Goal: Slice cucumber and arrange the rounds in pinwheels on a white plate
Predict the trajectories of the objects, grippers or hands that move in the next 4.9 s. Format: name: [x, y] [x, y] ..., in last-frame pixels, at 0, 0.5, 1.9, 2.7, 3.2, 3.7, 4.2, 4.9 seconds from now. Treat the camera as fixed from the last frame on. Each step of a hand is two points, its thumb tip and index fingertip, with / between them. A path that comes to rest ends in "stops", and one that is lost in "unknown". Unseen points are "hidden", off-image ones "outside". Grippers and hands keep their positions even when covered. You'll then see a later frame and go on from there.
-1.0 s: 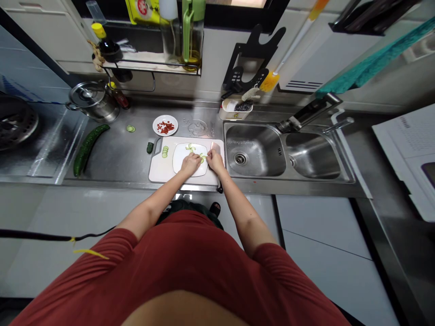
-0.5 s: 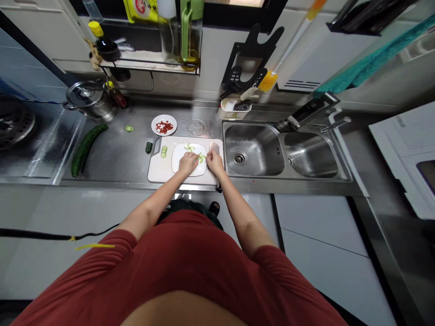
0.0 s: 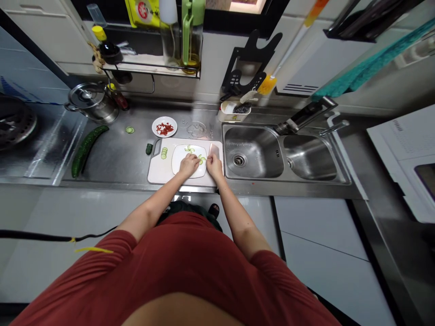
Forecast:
thin cucumber slice: [164, 157] [164, 157] [162, 157] [168, 148] [183, 147] [187, 149] [188, 153] [188, 153]
left hand: [199, 162]/[201, 161] [199, 163]/[201, 162] [165, 158]/[161, 157] [169, 149]/[165, 148] [180, 147]/[179, 142] [183, 149]/[181, 141] [188, 153]/[186, 149] [185, 150]/[188, 148]
right hand: [209, 160]/[207, 158] [210, 164]/[208, 161] [211, 174]/[210, 171] [207, 168]/[206, 166] [191, 147]/[190, 143] [191, 144]/[191, 147] [190, 149]/[190, 153] [193, 151]/[192, 153]

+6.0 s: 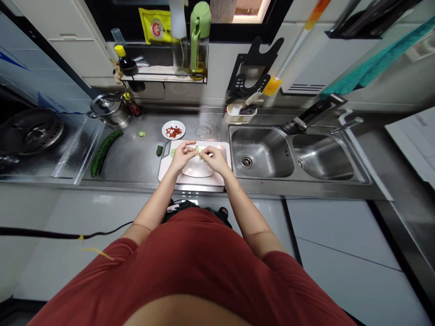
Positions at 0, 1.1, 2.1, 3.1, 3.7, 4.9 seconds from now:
thin cucumber slice: [198, 151] [196, 168] stops
left hand: [199, 152]/[196, 143] [194, 169]/[196, 164] [195, 169]/[196, 167] [194, 171]/[196, 169] [195, 171]/[197, 170] [174, 157]/[171, 155]
right hand: [201, 153]/[201, 156] [199, 170]/[199, 173] stops

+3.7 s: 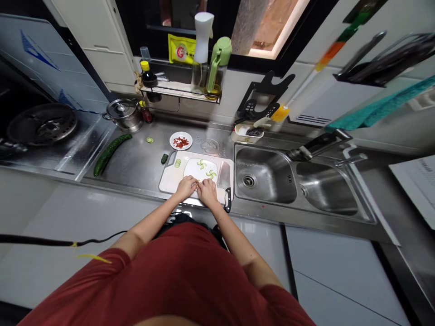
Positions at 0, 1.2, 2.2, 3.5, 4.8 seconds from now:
thin cucumber slice: [177, 165] [177, 165] [177, 166] [189, 156] [200, 160]
left hand: [196, 184]/[198, 183] [177, 166]/[175, 164] [176, 166]/[175, 163] [190, 157]/[188, 147] [198, 159]/[199, 152]
right hand: [198, 187]/[197, 184] [199, 185]/[199, 185] [202, 181]/[200, 179] [199, 159]/[198, 155] [203, 157]/[202, 159]

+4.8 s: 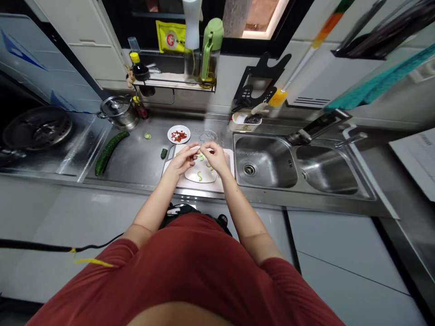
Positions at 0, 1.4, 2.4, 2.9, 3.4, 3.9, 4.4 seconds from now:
thin cucumber slice: [200, 151] [201, 166] [201, 173] stops
left hand: [198, 150]/[198, 144] [199, 167]/[198, 165] [197, 177]/[199, 175] stops
right hand: [202, 147]/[202, 150] [204, 165]/[203, 166] [203, 174]/[202, 175] [203, 174]/[203, 175] [204, 174]/[203, 174] [204, 174]/[203, 173] [202, 175]/[200, 173]

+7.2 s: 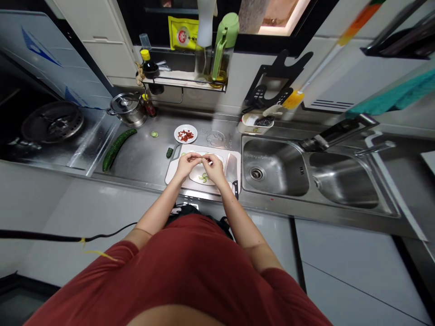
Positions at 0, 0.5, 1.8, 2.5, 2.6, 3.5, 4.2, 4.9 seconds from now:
left hand: [202, 159]/[200, 157] [199, 154]/[198, 156] [197, 158]/[198, 152] [195, 162]/[197, 158] stops
right hand: [204, 159]/[201, 159] [205, 158]/[201, 159] [201, 161]/[199, 162] [199, 164]/[198, 165] stops

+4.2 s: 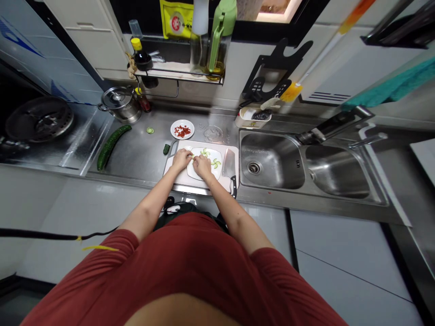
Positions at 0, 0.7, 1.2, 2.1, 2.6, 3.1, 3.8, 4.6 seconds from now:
thin cucumber slice: hidden hidden hidden [181, 150] [181, 151] [184, 150] [194, 150] [194, 151]
left hand: [191, 157]/[193, 155] [191, 157]/[193, 155] [190, 155]/[191, 152] [180, 153]/[180, 149] [181, 153]/[180, 149] [184, 150]/[183, 147] [194, 149]/[193, 145] [193, 149]/[194, 146]
right hand: [195, 162]/[194, 160] [195, 162]/[194, 161] [197, 160]/[195, 159] [203, 163]/[200, 162] [203, 163]/[200, 162] [203, 159]/[201, 158] [199, 149]/[197, 150] [197, 149]/[197, 151]

